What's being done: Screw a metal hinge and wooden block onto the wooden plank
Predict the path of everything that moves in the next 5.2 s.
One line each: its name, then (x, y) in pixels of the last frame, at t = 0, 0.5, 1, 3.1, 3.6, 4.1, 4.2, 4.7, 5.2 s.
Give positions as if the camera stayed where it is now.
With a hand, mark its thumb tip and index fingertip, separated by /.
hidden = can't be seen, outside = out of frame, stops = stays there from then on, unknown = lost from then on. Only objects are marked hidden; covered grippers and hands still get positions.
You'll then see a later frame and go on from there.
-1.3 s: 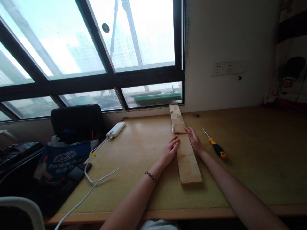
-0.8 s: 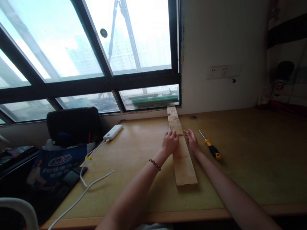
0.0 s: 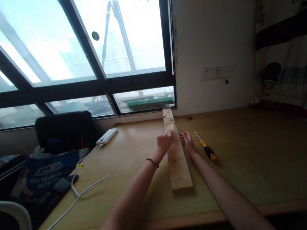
long wooden plank: (176, 149) (176, 149) (176, 149) (176, 149) (174, 147) (195, 137) (204, 134) (222, 114) (217, 109)
small wooden block with metal hinge: (169, 128) (160, 130) (158, 134) (159, 139) (159, 139) (176, 129) (183, 124) (204, 107) (202, 105)
left hand: (172, 134)/(171, 136) (158, 134)/(159, 133) (155, 137)/(156, 139) (163, 146)/(163, 147) (169, 150)/(167, 150) (191, 145)/(192, 145) (199, 143)/(201, 142) (214, 122)/(219, 126) (210, 119)/(217, 123)
right hand: (184, 133)/(183, 131) (184, 133)/(183, 131) (184, 133)/(183, 132) (180, 139)/(179, 142) (182, 148)/(181, 154) (207, 146)/(204, 149) (216, 143)/(213, 145) (232, 126)/(231, 127) (225, 121)/(223, 122)

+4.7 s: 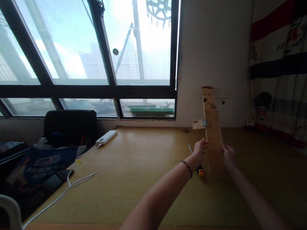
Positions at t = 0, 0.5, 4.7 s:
long wooden plank: (213, 132) (210, 127) (206, 128)
left hand: (204, 140)/(209, 144) (202, 136)/(208, 141) (160, 156)/(161, 162)
right hand: (222, 145)/(221, 146) (217, 139)/(216, 140) unknown

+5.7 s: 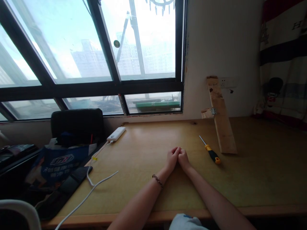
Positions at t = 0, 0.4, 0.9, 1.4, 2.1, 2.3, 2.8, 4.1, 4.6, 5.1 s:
left hand: (180, 148)/(182, 153) (179, 148)/(182, 153) (180, 148)/(182, 153) (180, 147)/(182, 153) (180, 147)/(182, 153) (180, 147)/(182, 153) (180, 147)/(182, 153) (177, 146)/(176, 156) (195, 141)/(196, 147) (222, 136)/(220, 134)

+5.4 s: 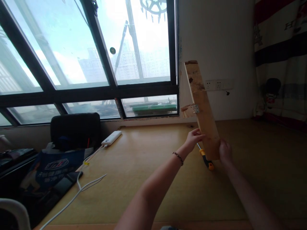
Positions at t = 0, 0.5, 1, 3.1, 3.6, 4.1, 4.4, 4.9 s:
long wooden plank: (204, 113) (174, 144) (169, 152) (172, 154) stops
small wooden block with metal hinge: (188, 111) (158, 135) (155, 143) (157, 144) (157, 144) (156, 143) stops
left hand: (207, 136)/(205, 130) (172, 159)/(175, 152) (166, 163)/(169, 159) (160, 156)/(159, 153) (160, 155)/(160, 153) (158, 146)/(163, 145) (158, 140)/(166, 140) (162, 140)/(164, 139)
right hand: (221, 139)/(217, 143) (185, 145)/(181, 146) (174, 151)/(173, 150) unknown

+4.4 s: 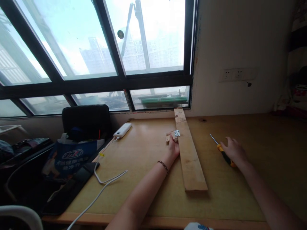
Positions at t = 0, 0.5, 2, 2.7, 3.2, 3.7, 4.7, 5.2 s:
yellow and black screwdriver: (224, 153) (225, 153) (183, 115) stops
right hand: (222, 141)/(225, 138) (221, 152)/(224, 149) (182, 110)/(184, 114) (178, 113)/(184, 111) (178, 116)/(186, 111) (178, 118)/(183, 112) (178, 116)/(185, 111) (179, 116)/(185, 112)

